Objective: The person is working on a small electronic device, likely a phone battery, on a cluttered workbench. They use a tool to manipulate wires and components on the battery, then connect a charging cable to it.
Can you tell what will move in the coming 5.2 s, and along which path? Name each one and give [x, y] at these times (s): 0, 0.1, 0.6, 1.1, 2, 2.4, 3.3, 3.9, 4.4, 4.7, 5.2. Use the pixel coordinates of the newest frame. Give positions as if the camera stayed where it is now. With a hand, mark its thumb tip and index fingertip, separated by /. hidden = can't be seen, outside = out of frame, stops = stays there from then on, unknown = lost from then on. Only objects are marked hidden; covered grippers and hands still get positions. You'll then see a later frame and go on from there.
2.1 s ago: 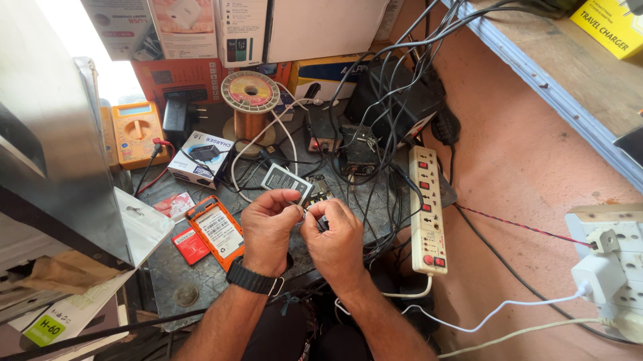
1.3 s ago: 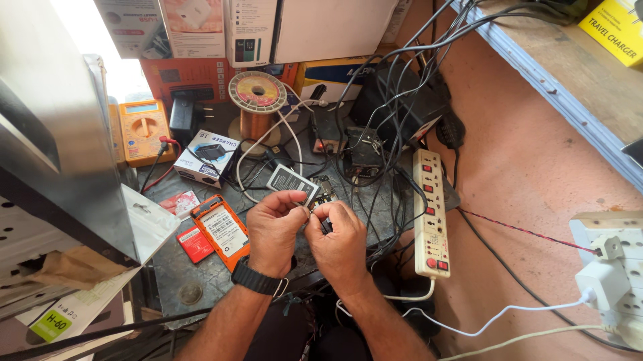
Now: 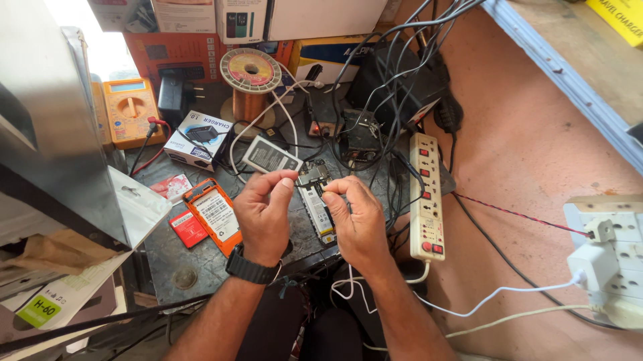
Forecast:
grey phone battery with black label: [272, 159] [270, 156] [204, 148] [273, 162] [264, 184] hidden hidden hidden hidden hidden hidden
thin black wire: [313, 188] [316, 188] [330, 197] [335, 198] [325, 213] [326, 211] [315, 209] [322, 206] [328, 203] [317, 207] [319, 201]
left hand: [289, 180]/[293, 171] [290, 182]/[291, 172] [244, 172]/[241, 161] [300, 200]/[299, 184] [274, 195]/[267, 188] [319, 223]/[325, 205] [308, 211]/[303, 209] [312, 211]/[302, 210] [318, 216]/[322, 205] [302, 195]/[299, 194] [313, 206]/[314, 202]
right hand: [327, 194]/[328, 190] [326, 196]/[327, 192] [338, 201]/[339, 199] [345, 201]/[343, 199] [338, 206]/[336, 201] [324, 214]/[326, 208] [317, 214]/[318, 210] [320, 216]/[317, 211] [329, 208]/[328, 202] [325, 210]/[325, 208] [324, 206]/[323, 199]

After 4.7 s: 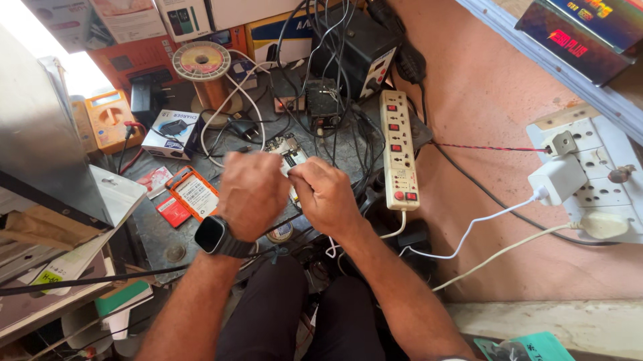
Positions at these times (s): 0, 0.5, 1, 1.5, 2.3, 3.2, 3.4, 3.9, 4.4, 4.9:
thin black wire: [287, 174] [286, 168] [284, 163] [288, 159] [285, 158] [286, 155] [285, 156] [290, 149] stops
left hand: [271, 166]/[267, 165] [281, 173]/[280, 169] [268, 154]/[269, 145] [279, 161]/[282, 160] [282, 159]/[277, 162] [277, 151]/[276, 163] [279, 152]/[271, 165] [267, 139]/[267, 140] [289, 146]/[281, 152] [265, 128]/[267, 158]
right hand: [295, 176]/[295, 174] [292, 172]/[290, 166] [291, 167]/[291, 164] [293, 163]/[290, 161] [290, 164]/[292, 161] [291, 156]/[291, 150] [289, 160]/[289, 155] [302, 150]/[301, 148] [297, 156]/[301, 154] [300, 158]/[302, 154]

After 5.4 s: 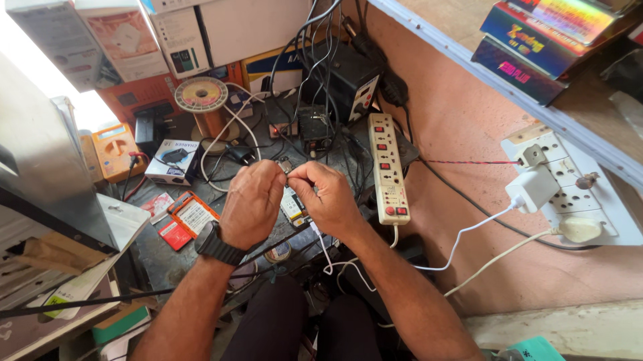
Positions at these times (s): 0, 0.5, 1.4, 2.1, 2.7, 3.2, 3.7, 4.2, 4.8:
left hand: [284, 174]/[280, 177] [276, 171]/[274, 184] [277, 176]/[271, 177] [271, 173]/[261, 177] [284, 183]/[285, 191] [284, 180]/[282, 172] [271, 183]/[267, 190] [288, 178]/[286, 169] [262, 163]/[247, 177]
right hand: [289, 180]/[293, 177] [279, 191]/[280, 182] [285, 187]/[284, 180] [298, 181]/[296, 179] [291, 191]/[291, 185] [294, 180]/[292, 174] [296, 188]/[289, 179] [296, 180]/[295, 174] [282, 183]/[284, 179]

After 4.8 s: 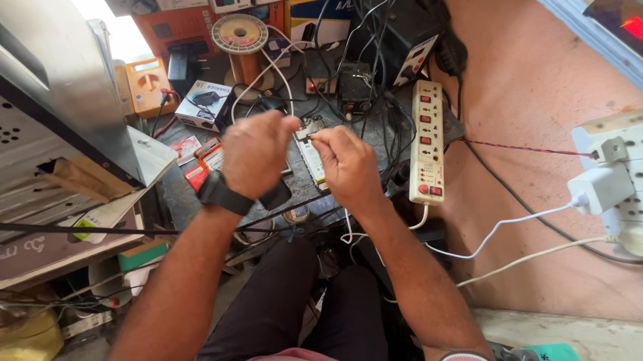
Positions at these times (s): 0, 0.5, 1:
thin black wire: [307, 138] [311, 142] [326, 132]
left hand: [297, 118]/[279, 131] [285, 156]/[261, 136] [290, 118]/[299, 108]
right hand: [315, 142]/[318, 138] [315, 145]/[318, 142] [328, 139]/[329, 135]

